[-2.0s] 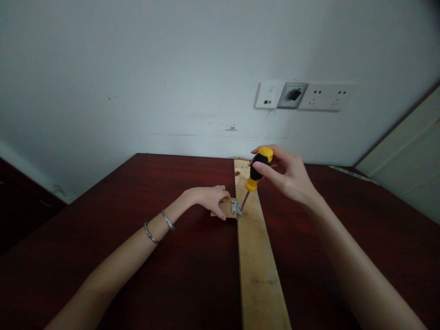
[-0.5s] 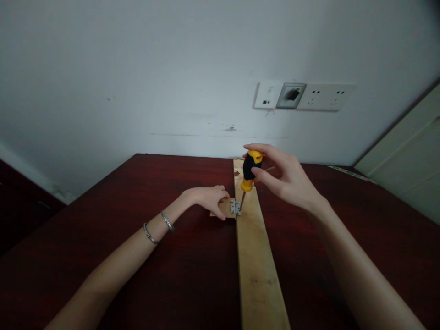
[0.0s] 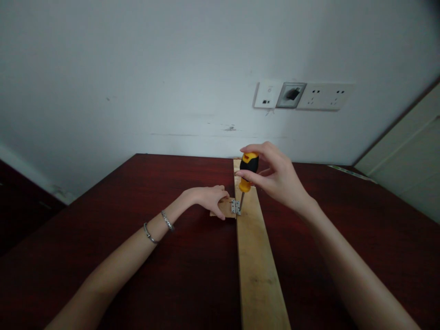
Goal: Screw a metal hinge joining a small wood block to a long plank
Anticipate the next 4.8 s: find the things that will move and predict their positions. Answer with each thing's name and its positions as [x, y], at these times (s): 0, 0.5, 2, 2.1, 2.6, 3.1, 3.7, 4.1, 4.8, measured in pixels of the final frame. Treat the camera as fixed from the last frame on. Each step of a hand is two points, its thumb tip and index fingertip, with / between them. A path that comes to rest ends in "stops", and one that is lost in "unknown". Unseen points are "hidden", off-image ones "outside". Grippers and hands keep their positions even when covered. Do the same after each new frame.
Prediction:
right hand: [241, 173]/[240, 154] [247, 173]/[244, 151] [255, 170]/[249, 156] [257, 174]/[247, 156] [249, 177]/[250, 150] [254, 178]/[245, 156] [243, 179]/[248, 154] [242, 178]/[252, 159] [253, 181]/[249, 165]

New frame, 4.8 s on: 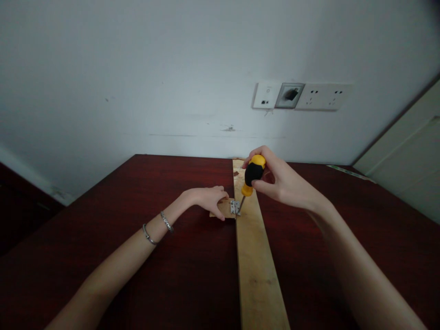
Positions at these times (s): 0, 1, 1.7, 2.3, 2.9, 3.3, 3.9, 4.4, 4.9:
yellow and black screwdriver: [250, 183] [253, 177] [273, 184] [270, 196] stops
right hand: [252, 182]/[248, 166] [246, 176]/[259, 150] [266, 165]/[269, 163] [262, 181]/[265, 176] [259, 182]/[263, 179] [265, 183]/[276, 182] [240, 234]/[261, 216] [234, 234]/[259, 224] [239, 235]/[258, 228]

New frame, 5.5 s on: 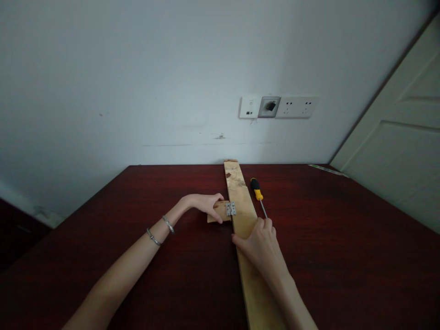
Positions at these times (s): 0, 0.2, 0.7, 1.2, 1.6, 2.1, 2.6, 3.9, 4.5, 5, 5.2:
left hand: [221, 224]/[224, 204] [226, 210]/[223, 204] [227, 201]/[222, 205] [228, 202]/[221, 206] [228, 203]/[221, 206] [228, 211]/[225, 210] [232, 197]/[227, 209] [231, 202]/[231, 206] [232, 208]/[233, 207] [233, 213]/[237, 204] [232, 214]/[237, 203]

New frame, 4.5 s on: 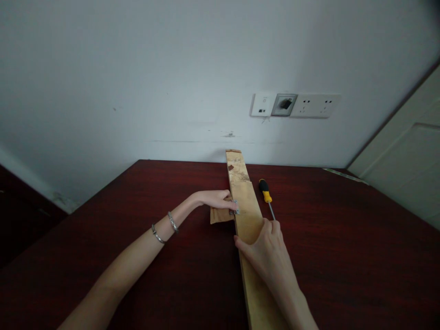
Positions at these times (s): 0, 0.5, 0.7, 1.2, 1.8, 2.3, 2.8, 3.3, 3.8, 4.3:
left hand: [239, 209]/[241, 207] [240, 214]/[244, 204] [240, 215]/[244, 203] [237, 212]/[239, 204] [230, 213]/[229, 211] [231, 214]/[231, 212] [234, 203]/[227, 208] [226, 204]/[226, 202] [218, 202]/[221, 198] [216, 201]/[219, 198]

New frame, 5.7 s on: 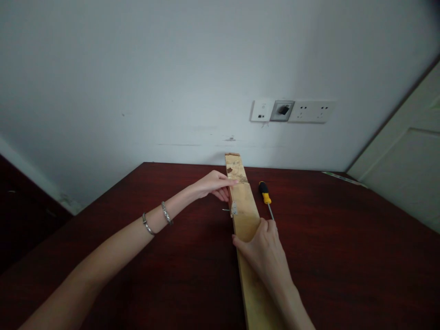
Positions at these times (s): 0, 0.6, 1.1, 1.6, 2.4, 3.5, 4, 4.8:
small wood block with metal hinge: [237, 196] [243, 206] [246, 210] [244, 209] [247, 209] [247, 210] [242, 200] [224, 207]
left hand: [240, 183]/[235, 191] [256, 198]/[246, 200] [253, 206]/[248, 206] [246, 183]/[241, 185] [234, 182]/[230, 186] [253, 221]/[254, 201] [246, 214]/[250, 180] [218, 217]/[229, 187]
right hand: [238, 233]/[254, 227] [237, 234]/[253, 227] [238, 234]/[256, 219] [238, 235]/[257, 215] [241, 236]/[260, 217] [241, 236]/[267, 210] stops

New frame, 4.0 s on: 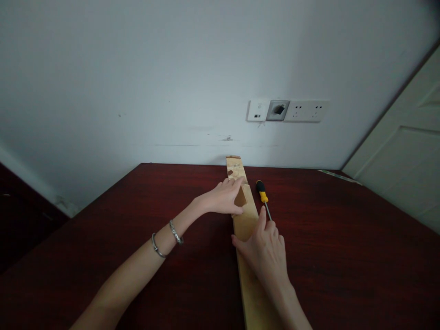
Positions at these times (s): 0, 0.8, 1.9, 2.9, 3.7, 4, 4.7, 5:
long wooden plank: [252, 240] [251, 240] [252, 240] [332, 247] [381, 249] [379, 249] [376, 249] [375, 248]
small wood block with metal hinge: [239, 199] [222, 206] [221, 209] [281, 209] [324, 212] stops
left hand: [244, 213]/[247, 179] [216, 216]/[226, 186] [214, 230]/[219, 206] [279, 229]/[275, 201] [326, 231]/[312, 207] [327, 230]/[310, 208] stops
right hand: [239, 234]/[265, 208] [239, 233]/[265, 207] [239, 232]/[263, 208] [308, 233]/[344, 212] [354, 236]/[385, 218] [353, 237]/[383, 219] [351, 238]/[379, 219] [350, 237]/[377, 220]

